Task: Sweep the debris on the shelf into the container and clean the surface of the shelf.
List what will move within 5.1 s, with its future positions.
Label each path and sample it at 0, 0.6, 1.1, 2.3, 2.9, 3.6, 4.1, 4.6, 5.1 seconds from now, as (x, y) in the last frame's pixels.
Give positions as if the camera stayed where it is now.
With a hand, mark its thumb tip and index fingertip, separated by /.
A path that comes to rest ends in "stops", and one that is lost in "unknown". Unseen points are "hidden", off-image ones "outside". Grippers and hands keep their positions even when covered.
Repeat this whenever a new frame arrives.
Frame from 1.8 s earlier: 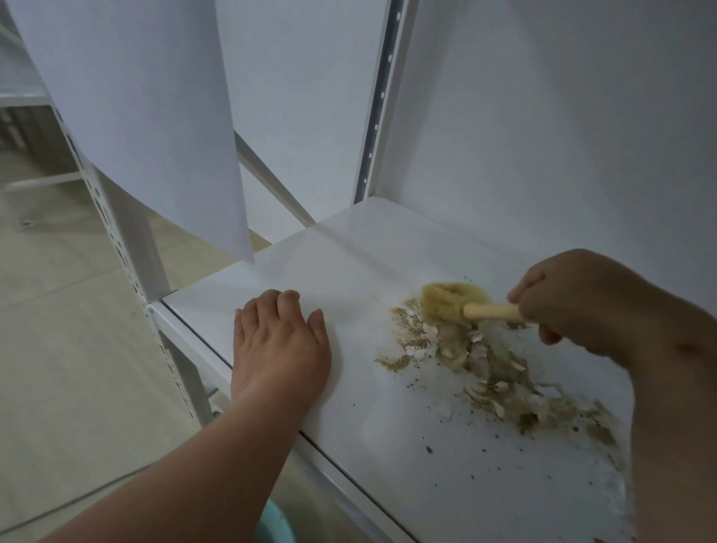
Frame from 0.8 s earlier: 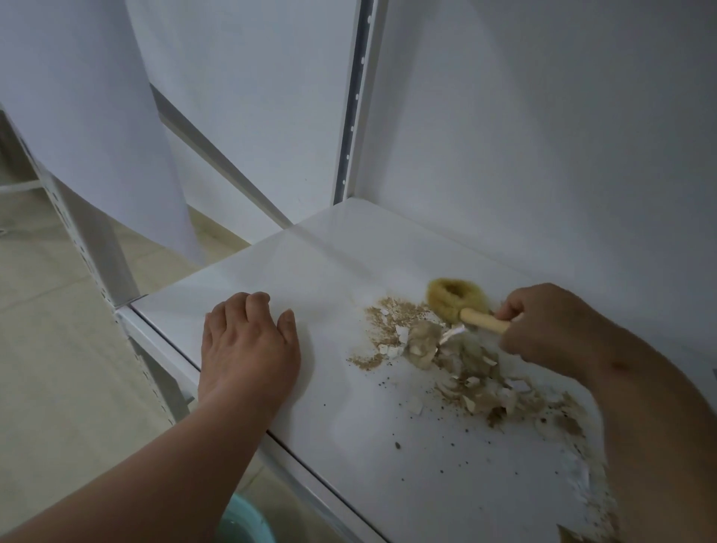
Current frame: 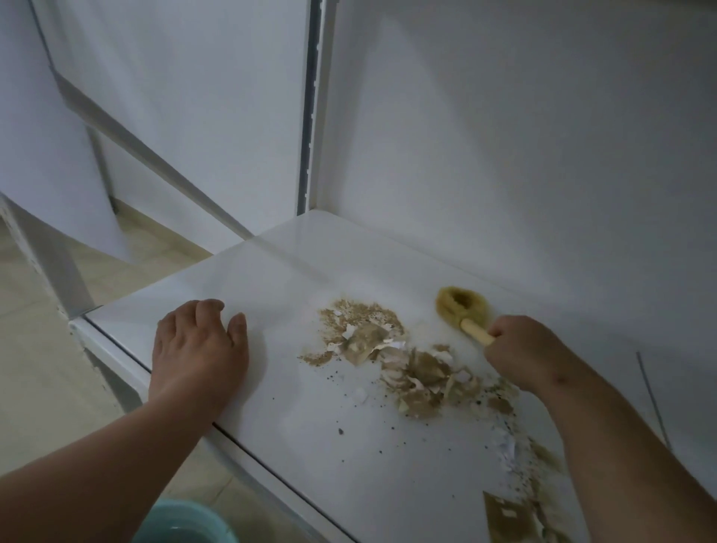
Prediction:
wooden-handled bristle brush: (466, 318) (408, 248) (386, 300) (398, 351) (425, 363) (349, 347) (333, 380) (377, 368) (463, 328)
pile of paper scraps and dust: (409, 367) (409, 367) (402, 369) (416, 390) (438, 410) (394, 398) (381, 367) (414, 416) (451, 415)
left hand: (236, 313)/(216, 303) (302, 311)/(282, 305) (299, 309)/(281, 303) (301, 327)/(301, 329) (299, 327)/(297, 328) (260, 310)/(272, 322) (253, 314)/(259, 323) (299, 327)/(299, 332) (332, 341)/(324, 343)
right hand: (493, 345)/(488, 350) (429, 270)/(425, 261) (429, 308)/(417, 317) (451, 379)/(428, 380) (478, 373)/(461, 384) (409, 379)/(378, 369) (397, 417)/(363, 401) (442, 401)/(408, 386) (514, 359)/(487, 349)

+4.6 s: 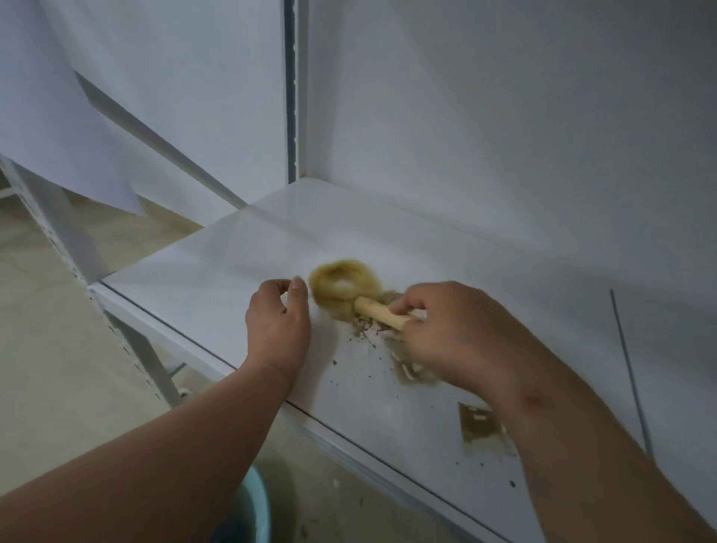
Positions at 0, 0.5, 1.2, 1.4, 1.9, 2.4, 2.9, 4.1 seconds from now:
wooden-handled bristle brush: (357, 300) (435, 266) (458, 305) (457, 323) (475, 324) (510, 333) (538, 370) (485, 385)
pile of paper scraps and dust: (398, 347) (433, 347) (430, 364) (437, 373) (438, 371) (438, 380) (428, 386) (415, 382)
left hand: (292, 277)/(293, 283) (323, 289)/(317, 294) (348, 301)/(344, 302) (355, 307)/(348, 306) (356, 307)/(349, 308) (353, 309)/(347, 310) (357, 312)/(351, 313) (351, 310)/(350, 316)
right hand: (413, 322)/(386, 314) (479, 289)/(456, 284) (497, 334)/(477, 336) (519, 332)/(485, 330) (530, 344)/(500, 335) (539, 379)/(537, 360) (576, 427)/(565, 439) (530, 437)/(505, 426)

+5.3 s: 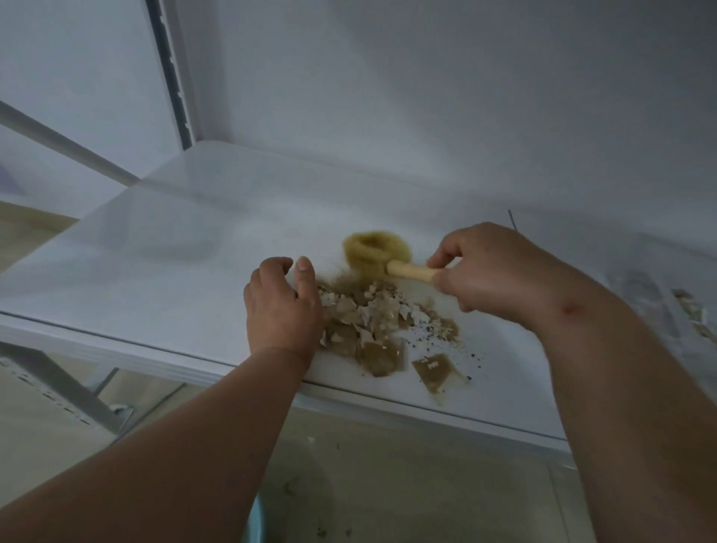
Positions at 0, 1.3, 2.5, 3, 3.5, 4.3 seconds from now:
wooden-handled bristle brush: (389, 264) (509, 273) outside outside (454, 257) (384, 335)
clear plastic container: (678, 308) (678, 308) (661, 329) (549, 256) (269, 394) (340, 528)
pile of paper scraps and dust: (375, 325) (393, 324) stops
left hand: (297, 260)/(289, 263) (331, 242)/(329, 274) (703, 372)/(686, 352) (604, 333)/(601, 326) (347, 492)/(327, 515) outside
right hand: (433, 270)/(424, 276) (539, 332)/(524, 314) outside outside (464, 356)/(470, 343) (423, 390)/(416, 368)

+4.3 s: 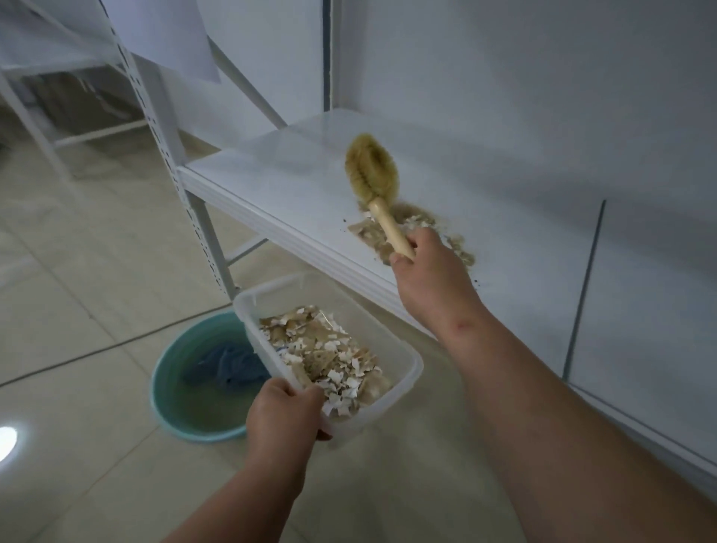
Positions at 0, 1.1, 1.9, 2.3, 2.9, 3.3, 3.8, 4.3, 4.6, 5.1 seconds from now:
wooden-handled bristle brush: (378, 202) (488, 313) (473, 301) (437, 296) (442, 281) (465, 244) (402, 267) (388, 284) (416, 275) (362, 281)
clear plastic container: (327, 354) (396, 357) (389, 345) (370, 333) (342, 319) (333, 311) (329, 302) (322, 302) (320, 300) (311, 295)
pile of paper scraps and dust: (406, 233) (412, 234) (405, 231) (401, 229) (386, 227) (373, 226) (357, 234) (367, 217) stops
left hand: (316, 389)/(315, 389) (391, 387)/(370, 399) (388, 373)/(366, 387) (376, 360)/(354, 374) (347, 342)/(327, 358) (340, 330)/(322, 347) (339, 324)/(323, 339) (335, 322)/(317, 340) (334, 319)/(315, 338) (328, 315)/(309, 332)
right hand: (394, 248)/(400, 241) (512, 357)/(504, 317) (509, 350)/(497, 299) (462, 340)/(450, 272) (468, 319)/(456, 290) (499, 281)/(489, 263) (431, 301)/(417, 272) (416, 320)/(406, 284) (439, 309)/(432, 268) (400, 325)/(380, 290)

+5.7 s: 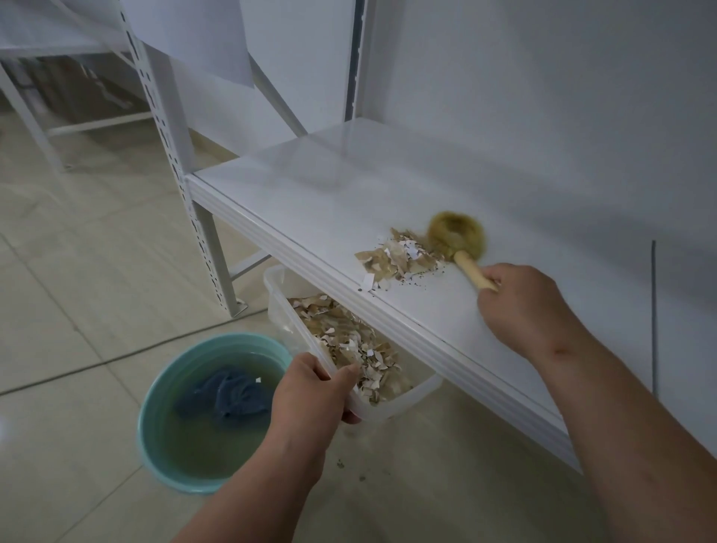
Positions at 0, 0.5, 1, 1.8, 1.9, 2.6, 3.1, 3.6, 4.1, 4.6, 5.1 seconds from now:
wooden-handled bristle brush: (462, 254) (477, 273) (441, 304) (407, 320) (441, 276) (387, 286) (379, 301) (367, 318) (343, 299) (407, 317) (423, 290)
clear plastic container: (345, 345) (347, 346) (350, 347) (345, 348) (342, 344) (333, 333) (326, 334) (326, 338) (314, 332) (347, 346) (349, 349)
pile of paper scraps and dust: (398, 260) (396, 280) (389, 260) (404, 242) (379, 267) (337, 332) (331, 335) (330, 341) (326, 336) (350, 347) (352, 346)
left hand: (357, 363)/(334, 383) (360, 364)/(338, 382) (360, 365)/(338, 384) (354, 363)/(334, 383) (352, 361)/(331, 381) (344, 347)/(323, 366) (340, 350)/(319, 369) (342, 354)/(320, 373) (337, 351)/(314, 371) (358, 362)/(336, 382) (359, 364)/(338, 383)
right hand: (492, 290)/(480, 284) (508, 305)/(492, 291) (478, 354)/(463, 306) (448, 377)/(430, 329) (473, 333)/(463, 301) (424, 324)/(402, 288) (411, 341)/(393, 288) (407, 366)/(387, 308) (379, 339)/(362, 282) (445, 375)/(432, 320) (453, 340)/(444, 297)

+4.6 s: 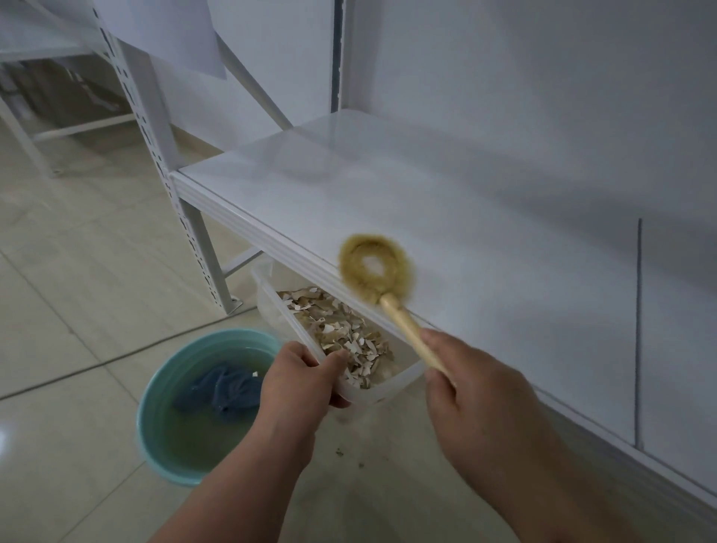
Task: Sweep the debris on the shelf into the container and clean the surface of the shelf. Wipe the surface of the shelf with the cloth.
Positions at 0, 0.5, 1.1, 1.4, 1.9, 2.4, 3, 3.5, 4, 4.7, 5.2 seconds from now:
wooden-handled bristle brush: (388, 299) (403, 273) (402, 299) (421, 311) (358, 346) (347, 369) (296, 381) (336, 409) (360, 456) (362, 468) (361, 456)
clear plastic container: (334, 333) (336, 336) (336, 345) (338, 347) (314, 359) (283, 361) (267, 402) (312, 440) (336, 470) (343, 469) (350, 458)
pile of paper scraps and dust: (338, 334) (340, 333) (339, 343) (342, 349) (314, 362) (278, 364) (263, 423) (303, 452) (322, 476) (329, 472) (334, 458)
left hand: (346, 348)/(324, 368) (346, 349)/(327, 369) (346, 357)/(324, 377) (346, 366)/(327, 383) (324, 380)/(301, 400) (284, 391)/(276, 400) (211, 468)/(216, 450) (258, 476)/(267, 459) (285, 470)/(289, 462) (288, 454)/(293, 442) (284, 412)/(282, 418)
right hand: (426, 353)/(412, 301) (434, 320)/(425, 279) (434, 347)/(422, 296) (454, 362)/(441, 307) (406, 440)/(386, 370) (397, 455)/(375, 401) (342, 445)/(346, 431) (344, 466)/(355, 459) (379, 490)/(378, 497) (374, 493)/(371, 504) (369, 465)/(388, 468)

